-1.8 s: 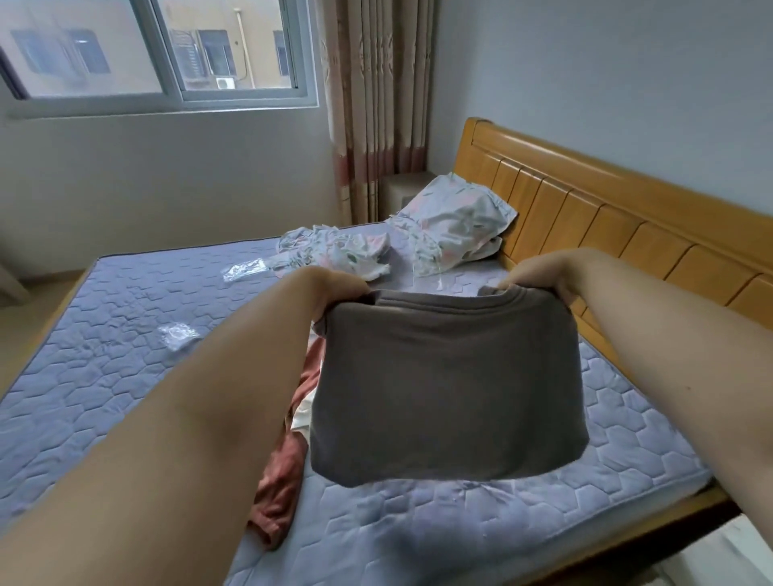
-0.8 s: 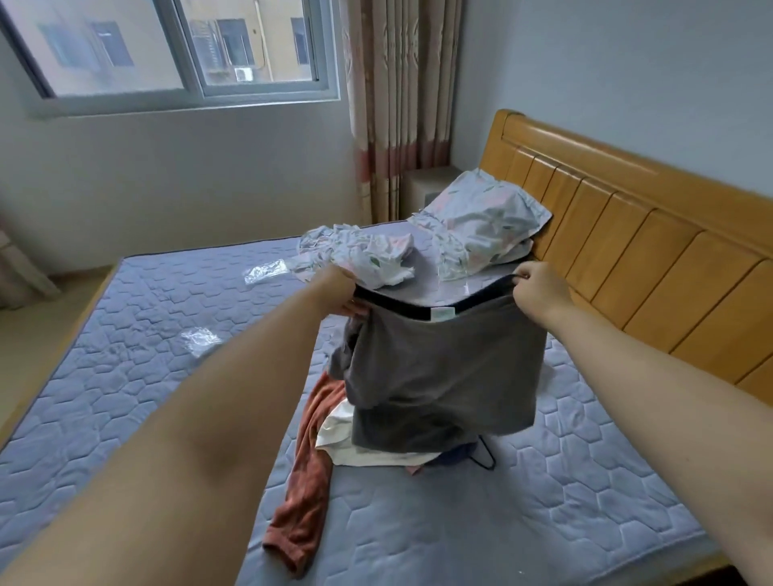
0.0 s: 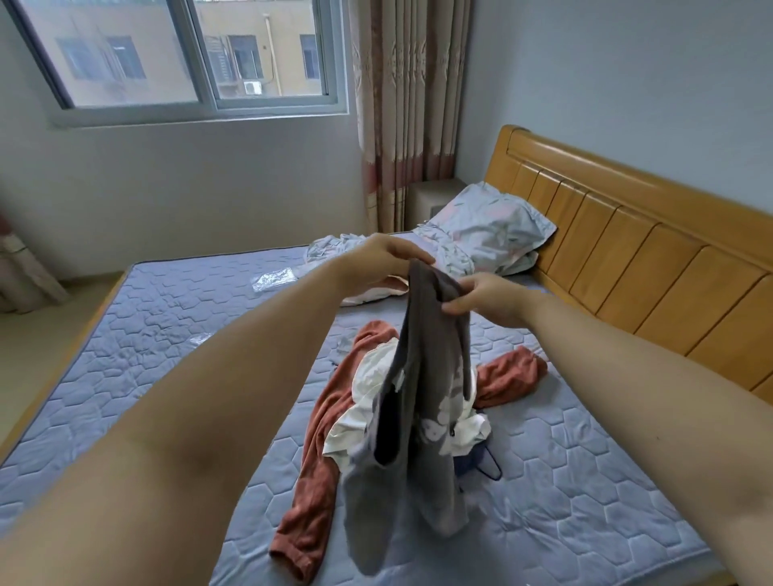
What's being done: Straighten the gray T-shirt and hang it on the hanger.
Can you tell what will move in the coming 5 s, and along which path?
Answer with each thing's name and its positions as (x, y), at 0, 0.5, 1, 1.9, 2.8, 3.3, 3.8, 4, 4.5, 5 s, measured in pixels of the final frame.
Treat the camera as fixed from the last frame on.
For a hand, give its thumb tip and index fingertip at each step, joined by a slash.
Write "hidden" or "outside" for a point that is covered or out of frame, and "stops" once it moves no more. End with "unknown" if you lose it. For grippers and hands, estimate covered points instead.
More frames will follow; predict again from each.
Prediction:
gray printed T-shirt: (417, 405) (469, 394) (498, 443) (431, 431) (427, 410) (433, 404) (439, 450) (443, 463) (422, 476) (425, 487)
black wire hanger: (493, 466) (493, 466) (493, 466) (493, 466) (493, 466) (493, 466) (492, 457) (491, 455) (491, 449) (523, 460)
left hand: (417, 272)/(433, 264) (410, 361)/(409, 345) (420, 304)/(406, 330) (410, 274)/(415, 279) (394, 241)/(383, 258) (341, 282)/(337, 273) (383, 373)/(378, 375) (407, 417)/(407, 423) (445, 476)/(442, 484) (449, 491)/(444, 496)
right hand: (444, 315)/(436, 309) (493, 269)/(472, 243) (511, 321)/(555, 322) (559, 301)/(550, 296) (471, 351)/(472, 343) (541, 295)/(528, 294) (490, 403)/(478, 405) (476, 460)/(475, 457) (494, 461)/(501, 456) (573, 502)/(575, 505)

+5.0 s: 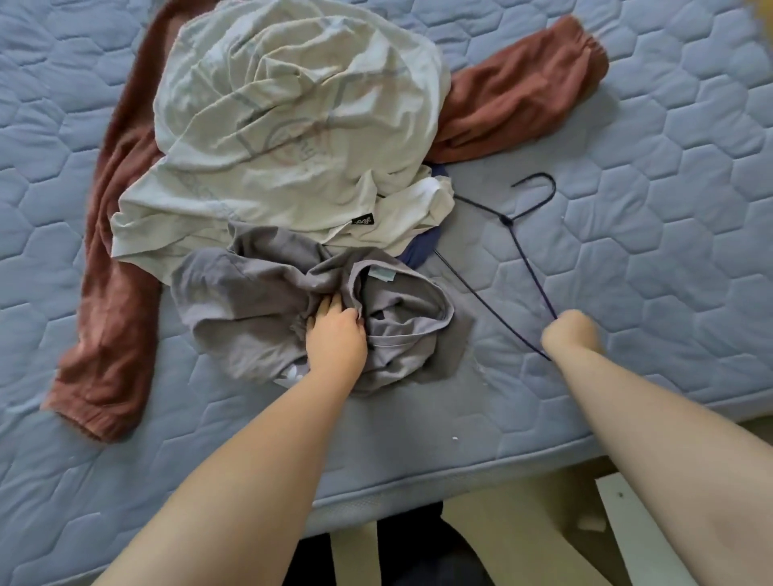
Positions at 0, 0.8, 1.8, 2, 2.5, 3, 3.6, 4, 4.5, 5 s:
black wire hanger: (501, 260) (541, 290) hidden hidden hidden hidden hidden hidden hidden hidden

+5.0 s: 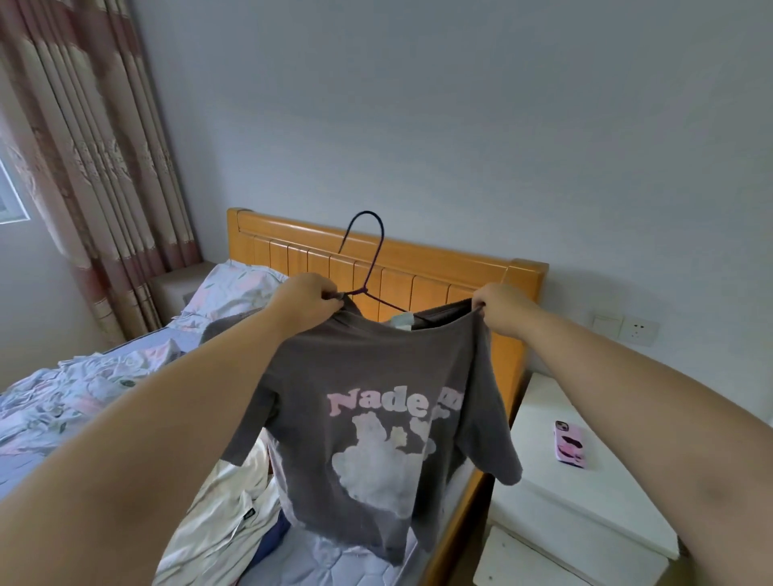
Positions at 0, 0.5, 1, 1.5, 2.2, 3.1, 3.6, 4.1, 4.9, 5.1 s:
gray printed T-shirt: (374, 423) (395, 430) (405, 439) (407, 413) (406, 403) (428, 442) (429, 419) (445, 424) (509, 441) (523, 467)
black wire hanger: (366, 294) (386, 282) (409, 274) (407, 264) (391, 258) (434, 279) (474, 258) (465, 264) (548, 275) (608, 315)
left hand: (339, 297)/(335, 309) (363, 290)/(351, 307) (341, 310)/(328, 318) (375, 293)/(366, 298) (356, 276)/(335, 291) (344, 306)/(345, 319) (374, 280)/(357, 296) (410, 276)/(385, 299) (461, 289)/(455, 305) (510, 307)/(505, 319)
right hand: (493, 309)/(479, 321) (420, 290)/(443, 319) (456, 269)/(463, 296) (495, 266)/(499, 249) (548, 318)/(549, 307) (466, 289)/(459, 298) (506, 276)/(497, 278) (545, 306)/(530, 295) (622, 311)/(617, 313) (658, 365)/(672, 345)

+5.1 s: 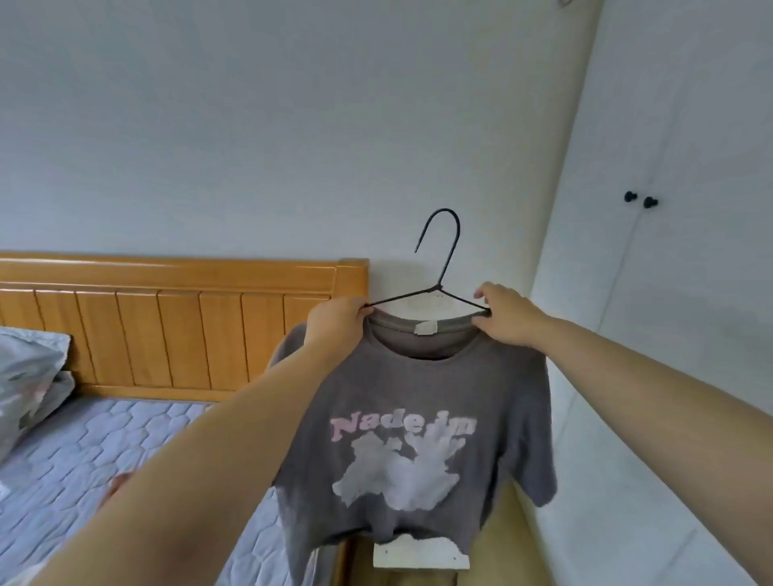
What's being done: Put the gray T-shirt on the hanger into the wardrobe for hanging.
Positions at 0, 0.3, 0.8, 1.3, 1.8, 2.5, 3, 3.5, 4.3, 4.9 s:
gray printed T-shirt: (408, 435) (456, 471) outside outside hidden hidden hidden hidden hidden hidden
black wire hanger: (437, 289) (506, 302) outside hidden hidden hidden hidden hidden hidden hidden
left hand: (365, 299)/(363, 312) (419, 310)/(415, 322) (643, 390)/(645, 400) outside unknown
right hand: (476, 318)/(478, 301) (549, 328)/(554, 347) outside unknown

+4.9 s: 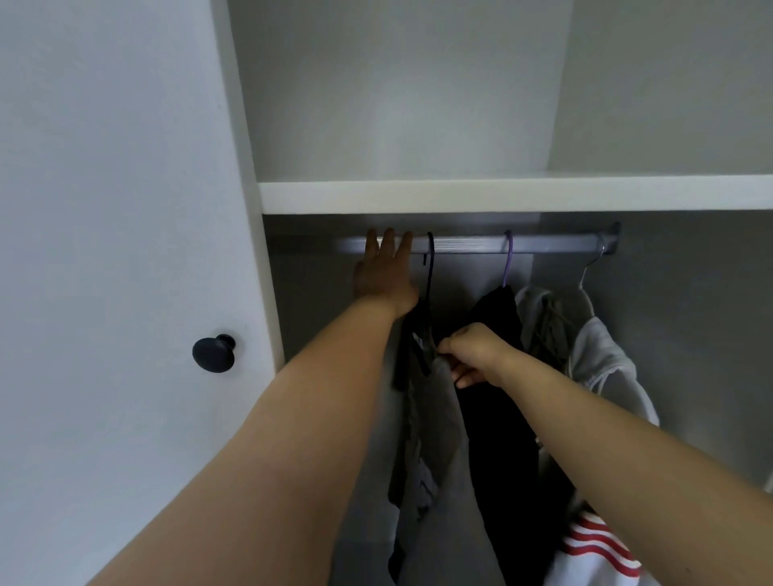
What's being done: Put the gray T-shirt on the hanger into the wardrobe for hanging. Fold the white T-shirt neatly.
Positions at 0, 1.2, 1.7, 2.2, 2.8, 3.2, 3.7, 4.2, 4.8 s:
gray printed T-shirt: (437, 471) (418, 577) stops
black wire hanger: (428, 296) (392, 386) hidden hidden hidden hidden hidden hidden hidden
left hand: (410, 281)/(405, 228) (225, 555)/(227, 435) unknown
right hand: (438, 349)/(442, 357) (320, 532)/(317, 453) outside unknown

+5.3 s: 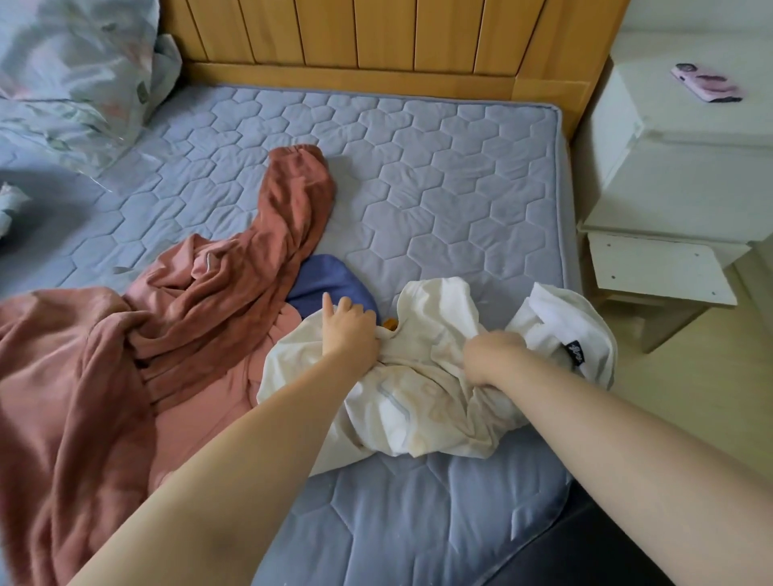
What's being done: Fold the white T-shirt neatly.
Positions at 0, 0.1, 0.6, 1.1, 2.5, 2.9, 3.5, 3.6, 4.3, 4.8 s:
white printed T-shirt: (423, 381) (421, 381) (424, 399) (428, 409) hidden hidden hidden hidden hidden hidden
left hand: (375, 328)/(365, 324) (376, 336)/(378, 336) (380, 364)/(380, 328) (387, 367)/(361, 309) unknown
right hand: (476, 363)/(475, 361) (463, 338)/(458, 330) (465, 349)/(457, 335) (431, 336)/(446, 326) unknown

